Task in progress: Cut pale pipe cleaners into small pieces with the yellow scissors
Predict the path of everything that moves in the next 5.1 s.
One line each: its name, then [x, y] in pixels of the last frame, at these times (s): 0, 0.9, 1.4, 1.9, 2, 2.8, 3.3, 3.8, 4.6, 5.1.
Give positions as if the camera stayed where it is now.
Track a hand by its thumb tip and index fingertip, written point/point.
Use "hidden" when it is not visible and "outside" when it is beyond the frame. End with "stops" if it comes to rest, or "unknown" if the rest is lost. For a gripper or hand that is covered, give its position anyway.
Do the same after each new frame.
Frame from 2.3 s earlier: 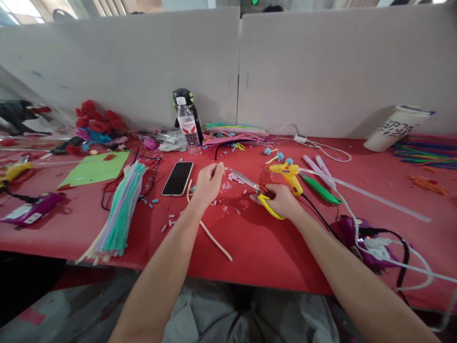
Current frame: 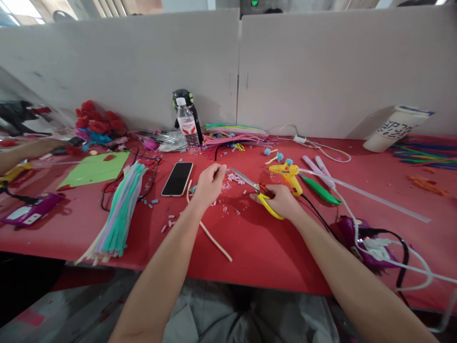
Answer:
left hand: [226, 166]/[223, 178] [226, 167]/[224, 177] [226, 168]/[223, 177] [226, 168]/[223, 177] [226, 168]/[223, 178] [215, 192]/[207, 196] [214, 200]/[211, 198] [215, 199]/[210, 196] [209, 196]/[206, 193] [210, 202]/[210, 197]

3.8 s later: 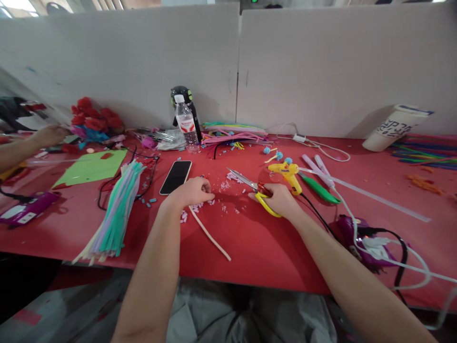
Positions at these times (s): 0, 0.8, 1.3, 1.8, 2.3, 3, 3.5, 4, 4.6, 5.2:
short pale pink pipe cleaner piece: hidden hidden hidden hidden hidden [234, 177] [223, 168] stops
left hand: [213, 198]/[209, 195] [208, 195]/[205, 192] [209, 201]/[209, 196] [213, 201]/[211, 196] [228, 186]/[227, 186] [233, 178]/[233, 180] [224, 169]/[222, 169] [223, 166]/[224, 172] stops

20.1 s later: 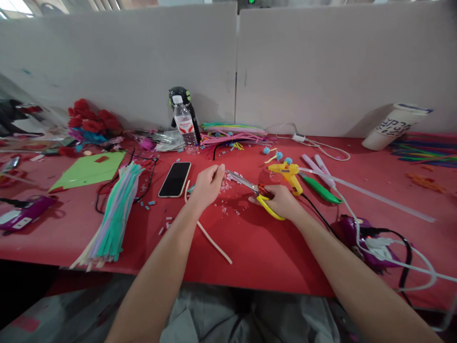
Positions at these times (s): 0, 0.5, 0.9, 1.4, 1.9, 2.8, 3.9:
short pale pink pipe cleaner piece: [226, 171] [225, 170] [214, 186] hidden hidden hidden hidden
short pale pink pipe cleaner piece: hidden hidden hidden hidden [226, 177] [225, 168] [227, 168]
left hand: [225, 165]/[223, 182] [225, 165]/[223, 182] [216, 185]/[205, 194] [226, 178]/[226, 179] [229, 177]/[226, 180] [224, 169]/[224, 171] [226, 165]/[225, 177]

